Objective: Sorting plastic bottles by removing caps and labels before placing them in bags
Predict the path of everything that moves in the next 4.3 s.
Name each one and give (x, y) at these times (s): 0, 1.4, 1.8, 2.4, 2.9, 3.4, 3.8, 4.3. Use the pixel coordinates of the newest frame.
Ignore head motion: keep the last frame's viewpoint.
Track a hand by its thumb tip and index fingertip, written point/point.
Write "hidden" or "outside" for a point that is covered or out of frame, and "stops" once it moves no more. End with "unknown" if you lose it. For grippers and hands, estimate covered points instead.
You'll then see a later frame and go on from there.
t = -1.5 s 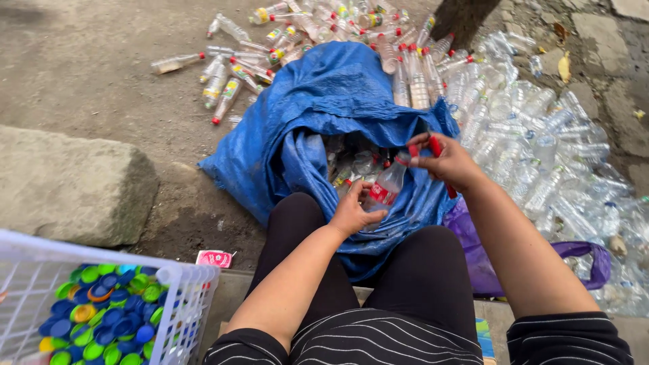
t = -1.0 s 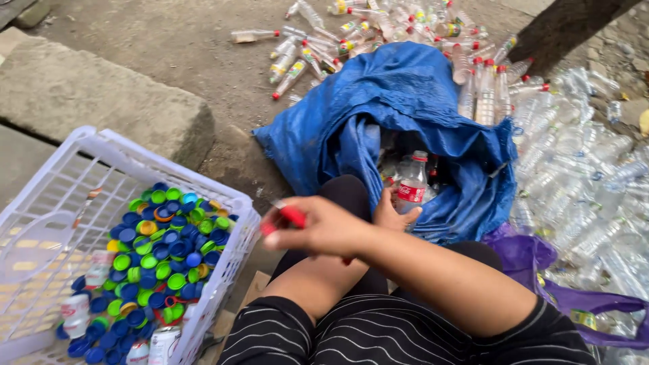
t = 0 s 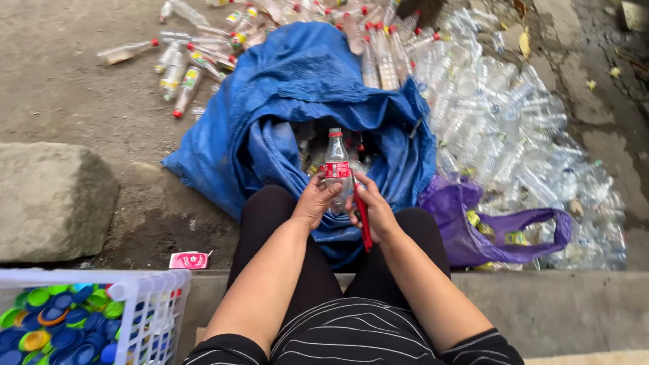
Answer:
red utility knife: (362, 211) (355, 217) stops
right hand: (362, 186)/(357, 175) (353, 191)/(348, 175) (349, 197)/(352, 174) (347, 195)/(351, 173) (344, 197)/(350, 174) stops

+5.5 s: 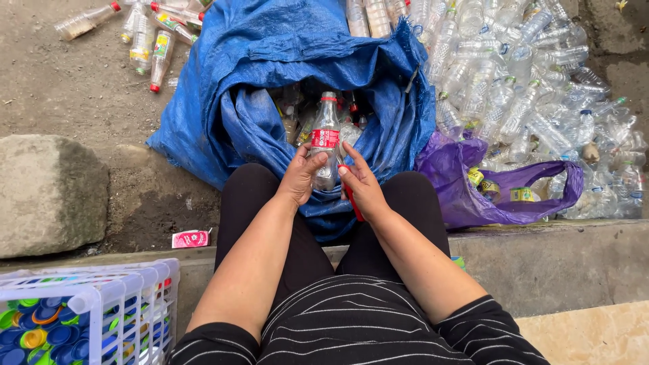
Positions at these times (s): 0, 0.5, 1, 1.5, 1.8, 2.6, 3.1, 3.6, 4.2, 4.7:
clear Coca-Cola bottle: (326, 140) (354, 112) (354, 113) (348, 112) (345, 111) (349, 126) (347, 128) (355, 133) (356, 134) (347, 128)
red utility knife: (351, 193) (389, 181) (386, 184) (379, 190) (375, 193) (374, 192) (376, 195) (378, 191) (386, 191) (377, 202)
red Coca-Cola label: (326, 139) (352, 120) (351, 125) (346, 123) (344, 119) (349, 130) (347, 131) (355, 135) (354, 140) (346, 136)
left hand: (325, 154)/(317, 144) (360, 149)/(342, 109) (362, 154)/(341, 110) (357, 149)/(335, 111) (351, 143)/(332, 111) (350, 152)/(338, 131) (346, 150)/(335, 133) (360, 157)/(343, 135) (362, 167)/(341, 130) (354, 159)/(332, 128)
right hand: (340, 169)/(344, 142) (390, 153)/(374, 117) (391, 157)/(376, 115) (382, 161)/(370, 125) (376, 165)/(365, 131) (368, 170)/(369, 134) (369, 174)/(368, 139) (370, 168)/(377, 134) (388, 166)/(378, 132) (379, 174)/(364, 142)

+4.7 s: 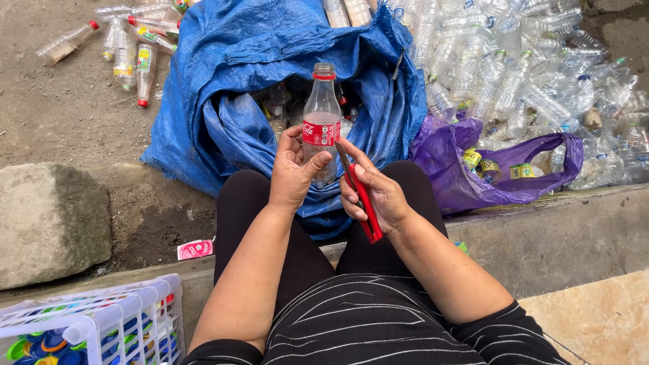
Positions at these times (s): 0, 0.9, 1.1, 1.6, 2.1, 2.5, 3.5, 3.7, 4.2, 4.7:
clear Coca-Cola bottle: (321, 125) (325, 127) (326, 128) (328, 145) (333, 177) (327, 188) (310, 133) (313, 131) (322, 135) (329, 149)
red utility knife: (360, 197) (356, 192) (360, 187) (361, 176) (375, 182) (366, 177) (402, 163) (363, 188) (358, 186) (370, 177)
red Coca-Cola label: (321, 133) (325, 129) (326, 130) (328, 144) (335, 171) (335, 172) (297, 131) (302, 132) (309, 137) (322, 137)
left hand: (332, 155)/(307, 126) (332, 151)/(314, 130) (333, 150)/(317, 131) (326, 164)/(317, 142) (325, 187)/(325, 170) (328, 203)/(326, 173) (310, 159)/(301, 139) (321, 155)/(309, 137) (329, 157)/(319, 139) (317, 175)/(318, 147)
right hand: (358, 168)/(341, 136) (346, 170)/(344, 137) (354, 165)/(351, 133) (356, 183)/(359, 134) (372, 195)/(349, 160) (364, 183)/(341, 172) (385, 140)/(368, 119) (348, 170)/(343, 131) (350, 165)/(343, 139) (366, 151)/(360, 130)

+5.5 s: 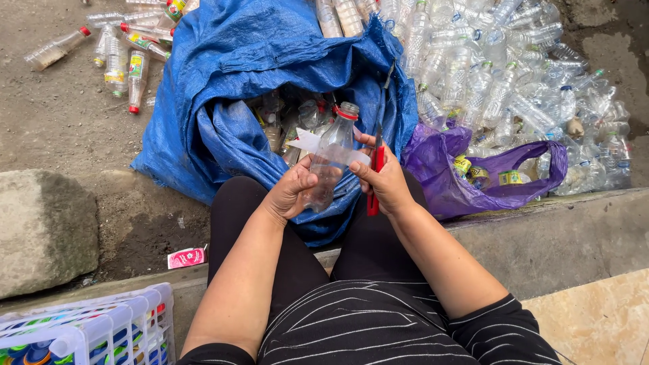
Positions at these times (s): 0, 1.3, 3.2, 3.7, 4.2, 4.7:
clear Coca-Cola bottle: (331, 156) (309, 165) (212, 156) (139, 240) (182, 148) (438, 129)
red utility knife: (376, 172) (459, 156) (296, 169) (150, 212) (267, 182) (429, 173)
red Coca-Cola label: (332, 151) (435, 130) hidden hidden hidden hidden
left hand: (316, 177)/(323, 160) (326, 176)/(313, 156) (234, 160)/(262, 140) (263, 152)/(286, 154) (271, 163)/(284, 167) (294, 163)/(302, 168)
right hand: (352, 165)/(360, 137) (446, 140)/(460, 130) (268, 157)/(264, 144) (150, 250)/(153, 214) (242, 154)/(243, 148) (449, 140)/(443, 150)

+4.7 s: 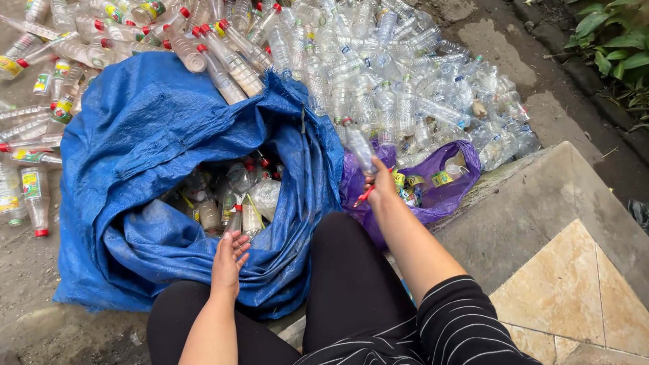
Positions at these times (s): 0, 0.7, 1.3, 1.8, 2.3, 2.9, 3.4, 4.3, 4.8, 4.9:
clear Coca-Cola bottle: (360, 149) (385, 107) stops
red utility knife: (366, 193) (365, 157) (287, 251) (266, 256) (270, 256) (275, 256) (283, 243) (308, 197) (293, 196) (289, 202)
small clear water bottle: hidden hidden hidden hidden hidden hidden hidden (251, 199) (268, 249) (269, 254)
blue bottle cap: hidden hidden hidden hidden hidden hidden hidden (245, 165) (279, 212) (280, 219)
blue water bottle label: hidden hidden hidden hidden hidden hidden hidden (250, 190) (273, 244) (274, 249)
blue woven sack: (198, 172) (198, 172) (198, 172) (205, 183) (215, 189) (210, 190) (200, 189) stops
left hand: (225, 234)/(237, 232) (234, 235)/(243, 233) (241, 233)/(238, 223) (128, 249)/(150, 242) (159, 272)/(153, 277) (230, 210)/(221, 201) (231, 249)/(223, 265) (264, 216)/(246, 206) (277, 277)/(247, 256) (278, 287)/(249, 265)
right hand: (374, 156)/(372, 166) (352, 129)/(366, 129) (263, 247)/(270, 234) (268, 273)/(268, 259) (270, 278)/(270, 265) (266, 271)/(266, 263) (262, 250)/(262, 243) (288, 182)/(290, 181) (276, 214)/(284, 208) (276, 223)/(284, 217)

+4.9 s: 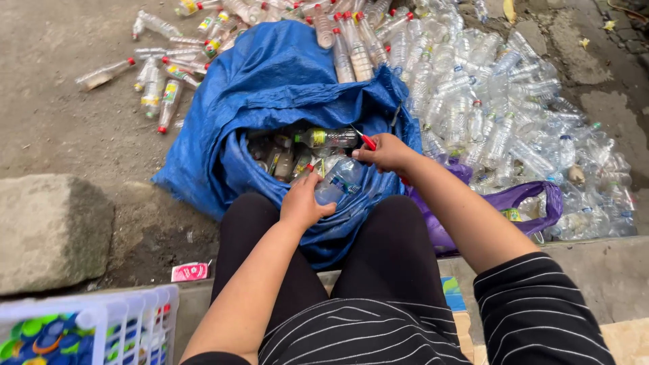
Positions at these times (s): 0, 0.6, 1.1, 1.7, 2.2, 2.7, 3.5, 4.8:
red utility knife: (372, 145) (373, 151) (355, 153) (159, 280) (360, 190) (364, 190) (417, 189) (383, 217)
small clear water bottle: (340, 181) (332, 207) (330, 180) (312, 174) (328, 173) (329, 176) (317, 181) (357, 159)
blue bottle cap: (360, 156) (350, 164) (321, 143) hidden hidden hidden hidden hidden
blue water bottle label: (345, 178) (337, 197) (328, 165) (309, 164) (328, 168) (332, 172) (403, 163) hidden
left hand: (337, 208)/(321, 184) (315, 225)/(333, 212) (328, 193)/(328, 188) (323, 192)/(315, 178) (339, 195)/(324, 180) (336, 197)/(324, 182) (304, 196)/(319, 187) (364, 178)/(360, 168)
right hand: (356, 157)/(362, 157) (349, 167)/(350, 159) (323, 152)/(318, 133) (131, 320)/(120, 276) (335, 172)/(344, 167) (349, 172)/(354, 173) (412, 167)/(415, 170) (370, 196)/(370, 192)

